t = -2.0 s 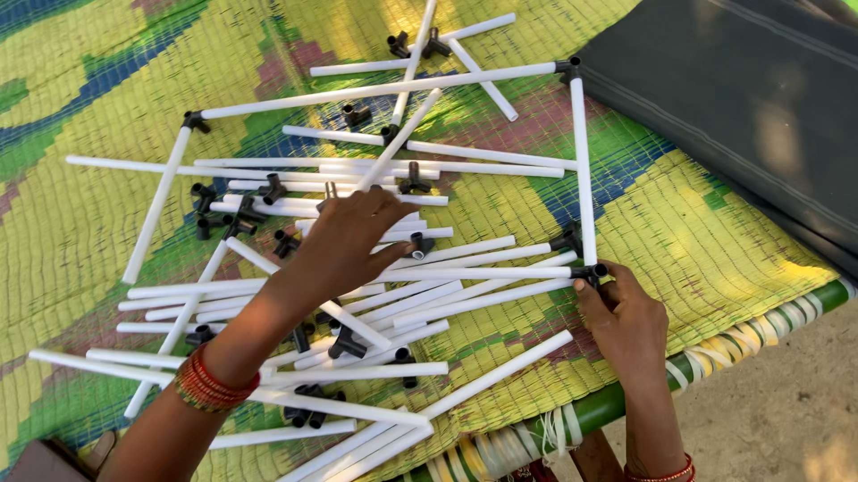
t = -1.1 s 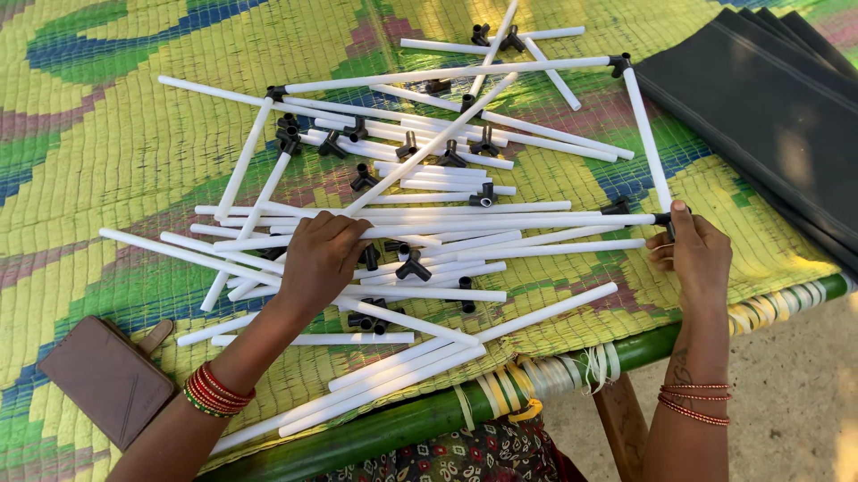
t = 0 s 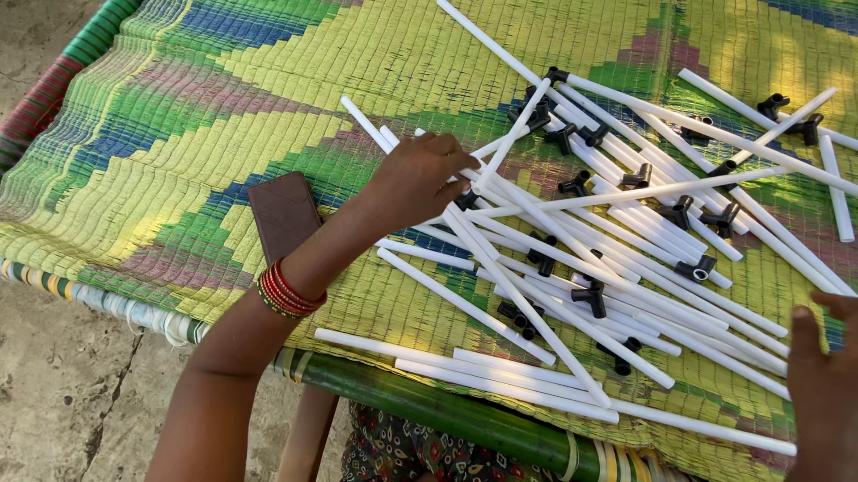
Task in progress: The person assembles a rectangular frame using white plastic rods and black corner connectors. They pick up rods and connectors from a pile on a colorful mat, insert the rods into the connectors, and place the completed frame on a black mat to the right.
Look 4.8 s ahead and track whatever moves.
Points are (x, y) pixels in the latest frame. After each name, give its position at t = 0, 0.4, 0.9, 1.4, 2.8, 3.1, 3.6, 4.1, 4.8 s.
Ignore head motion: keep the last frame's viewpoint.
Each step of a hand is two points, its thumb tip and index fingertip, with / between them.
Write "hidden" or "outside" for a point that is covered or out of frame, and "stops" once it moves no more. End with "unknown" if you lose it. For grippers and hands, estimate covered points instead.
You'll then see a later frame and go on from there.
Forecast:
white rod frame with black corners: (697, 228) (699, 213) (704, 217) (703, 214) (706, 209) (704, 205) (678, 187) stops
black corner connector: (542, 254) (542, 254) (542, 254) (542, 254) (526, 234) (471, 204) (447, 193) stops
left hand: (467, 184)/(476, 164) (506, 256)/(502, 253) (524, 266)/(503, 246) (533, 280)/(530, 255) (527, 247)/(506, 237) (469, 215)/(453, 207) (448, 204)/(442, 182) (442, 199)/(447, 179) (434, 197)/(432, 184)
right hand: (803, 321)/(817, 318) (586, 267)/(590, 250) (602, 271)/(605, 250) (603, 271)/(605, 253) (616, 260)/(612, 239) (613, 263)/(611, 243) (604, 262)/(606, 243) (610, 261)/(609, 244) (615, 261)/(616, 242)

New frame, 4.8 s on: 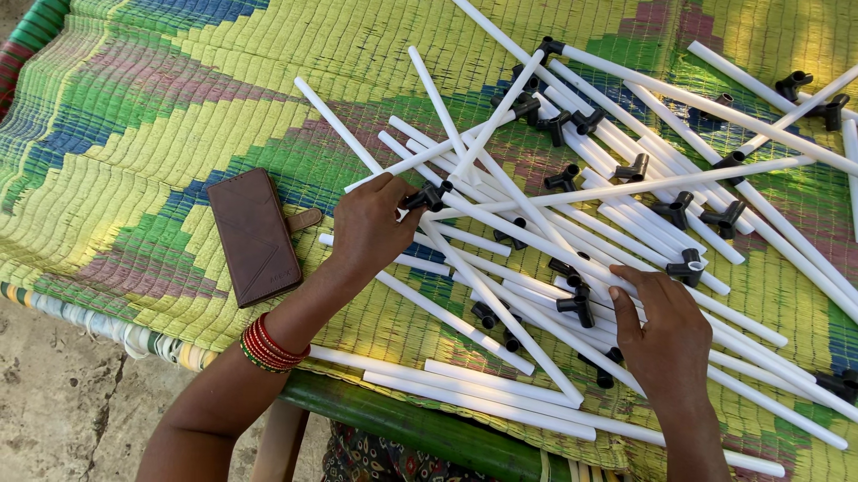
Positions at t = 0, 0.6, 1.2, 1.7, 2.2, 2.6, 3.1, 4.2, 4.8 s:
white rod frame with black corners: (684, 209) (677, 209) (675, 209) (675, 213) (674, 218) (681, 222) (683, 229) (687, 218) (671, 193)
black corner connector: (426, 198) (428, 202) (425, 203) (432, 207) (442, 225) (456, 238) (465, 245) (481, 236) (492, 207)
left hand: (417, 208)/(414, 194) (434, 211)/(434, 186) (432, 208)/(441, 183) (439, 217)/(441, 193) (450, 232)/(451, 210) (449, 222)/(466, 220) (455, 230)/(473, 234) (481, 245)/(477, 199) (488, 252)/(485, 200)
right hand: (612, 289)/(614, 268) (616, 289)/(617, 267) (618, 290)/(617, 270) (607, 291)/(615, 275) (595, 295)/(610, 284) (599, 295)/(616, 285) (599, 298)/(611, 283) (494, 174)/(499, 197) (492, 181)/(501, 204)

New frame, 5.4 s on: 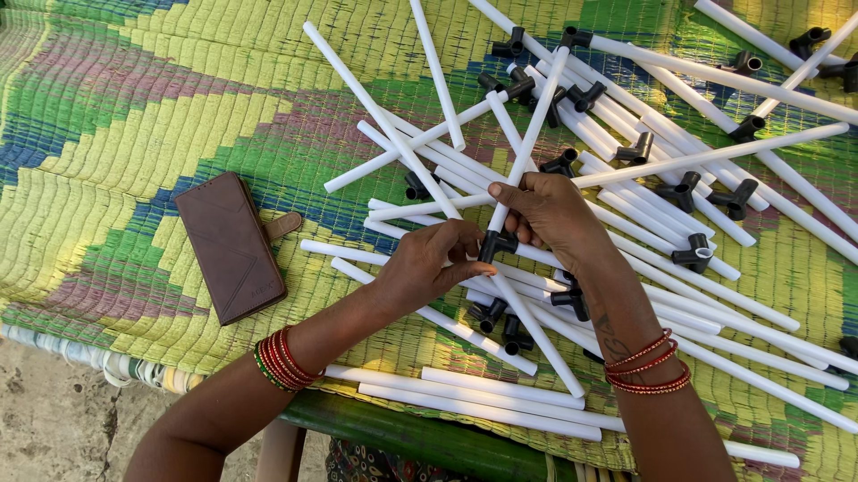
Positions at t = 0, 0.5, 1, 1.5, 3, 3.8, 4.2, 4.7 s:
white rod frame with black corners: (697, 201) (724, 236) (728, 248) (728, 224) (745, 236) outside hidden hidden
black corner connector: (496, 244) (500, 273) (496, 292) (498, 298) (507, 325) (679, 370) (741, 463) (754, 481)
left hand: (489, 277)/(478, 241) (490, 306)/(492, 233) (489, 328)/(510, 266) (490, 338)/(479, 274) (502, 359)/(498, 281) (642, 191)/(728, 277) (752, 306)/(779, 411) outside/(847, 434)
right hand: (493, 188)/(502, 210) (496, 207)/(504, 217) (542, 104)/(525, 127) (552, 94)/(535, 106) (575, 103)/(550, 120) unknown

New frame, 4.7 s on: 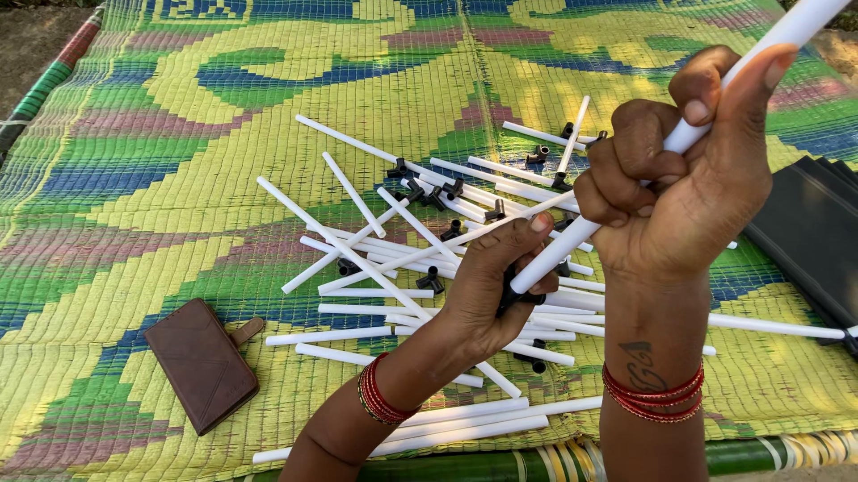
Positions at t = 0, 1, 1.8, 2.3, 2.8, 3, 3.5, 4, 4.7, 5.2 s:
white rod frame with black corners: (724, 167) (722, 164) (627, 172) (800, 142) (814, 170) (802, 171) (798, 175) (803, 179) (801, 175) (797, 175)
black corner connector: (516, 289) (471, 222) (429, 179) (527, 122) (573, 123) (624, 91) stops
short white rod: (627, 174) (627, 174) (627, 174) (627, 174) (627, 174) (627, 174) (606, 178) (558, 195) (536, 202) hidden
left hand: (539, 215)/(536, 243) (507, 190)/(504, 171) (458, 148)/(460, 158) (585, 98)/(581, 100) (600, 131)/(580, 116) (637, 184)/(636, 159) (636, 189)/(613, 167) (587, 199)/(568, 183) (611, 150)/(600, 125) (574, 153)/(575, 146)
right hand: (787, 81)/(684, 148) (574, 146)/(601, 114) (720, 281)/(716, 260) outside (834, 256)/(847, 247) (820, 249)/(833, 242) (798, 248)/(805, 244) (797, 253)/(800, 238) (796, 248)/(800, 238) (792, 250)/(795, 242)

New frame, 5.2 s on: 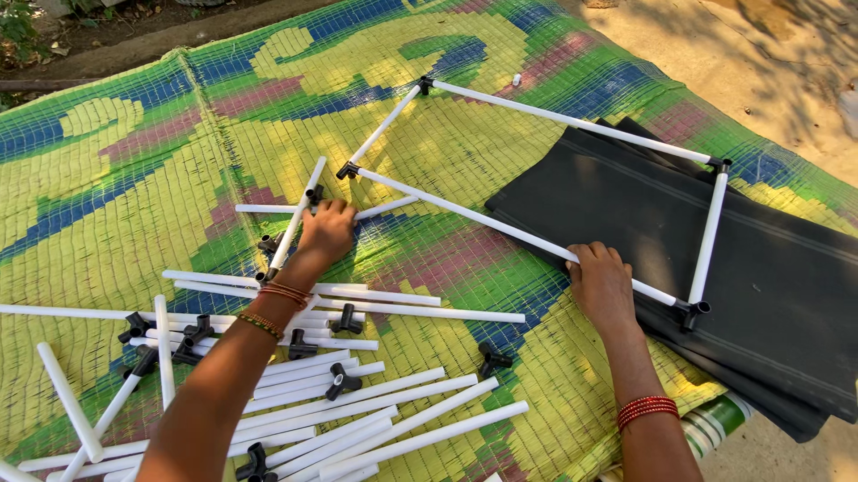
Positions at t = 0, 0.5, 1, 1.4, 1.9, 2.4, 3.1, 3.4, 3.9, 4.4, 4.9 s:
white rod frame with black corners: (547, 185) (545, 184) (541, 185) (553, 193) (557, 206) (470, 261) (370, 393) (359, 397) (370, 384) (348, 399) (376, 381)
black corner connector: (349, 170) (349, 170) (349, 170) (345, 176) (336, 194) (280, 296) (244, 432) (242, 465) (254, 451) (208, 452) (236, 457)
short white rod: (382, 208) (335, 293) (336, 292) (336, 292) (336, 292) hidden hidden hidden hidden hidden hidden
short white rod: (276, 209) (276, 209) (248, 238) (247, 251) (231, 267) (111, 350) stops
left hand: (351, 223)/(351, 214) (290, 289)/(296, 277) (334, 255)/(330, 224) (334, 256)/(321, 251) (313, 292)/(306, 286) (223, 304)/(251, 295) (220, 462)/(233, 440) (205, 473)/(222, 454) (222, 452)/(233, 448) (163, 456)/(179, 455) (205, 466)/(220, 471)
right hand: (570, 262)/(572, 250) (574, 268)/(567, 245) (569, 268)/(564, 248) (565, 268)/(568, 252) (548, 275)/(577, 283) (563, 361)/(593, 365) outside/(216, 478) outside outside/(228, 476) outside/(224, 478) (208, 368)/(227, 398)

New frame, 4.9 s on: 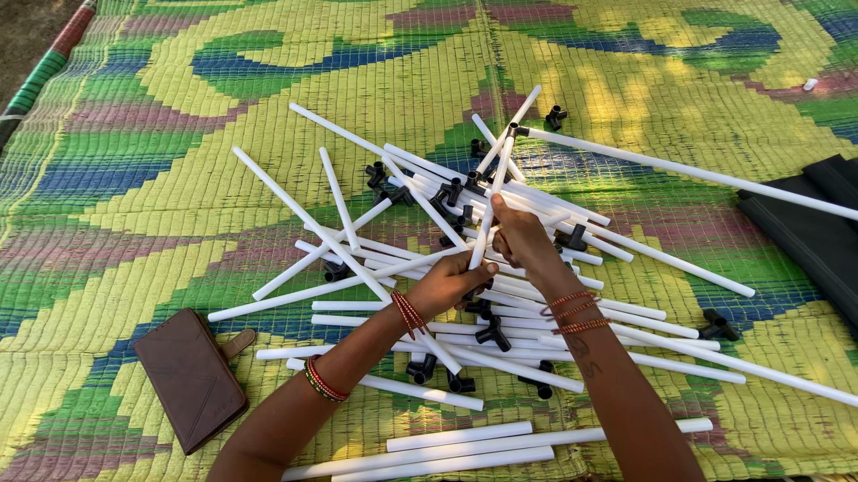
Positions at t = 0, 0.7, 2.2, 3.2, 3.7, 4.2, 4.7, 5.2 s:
white rod frame with black corners: (677, 254) (688, 255) (651, 251) (663, 255) stops
black corner connector: (476, 283) (493, 324) (477, 295) (463, 303) (463, 292) stops
left hand: (495, 267)/(490, 280) (498, 301)/(501, 305) (469, 296)/(476, 282) (459, 302)/(468, 284) (459, 300)/(459, 278) (456, 301)/(462, 283) stops
right hand: (499, 200)/(493, 233) (479, 187)/(482, 199) (489, 302)/(487, 280) (506, 319)/(506, 297) stops

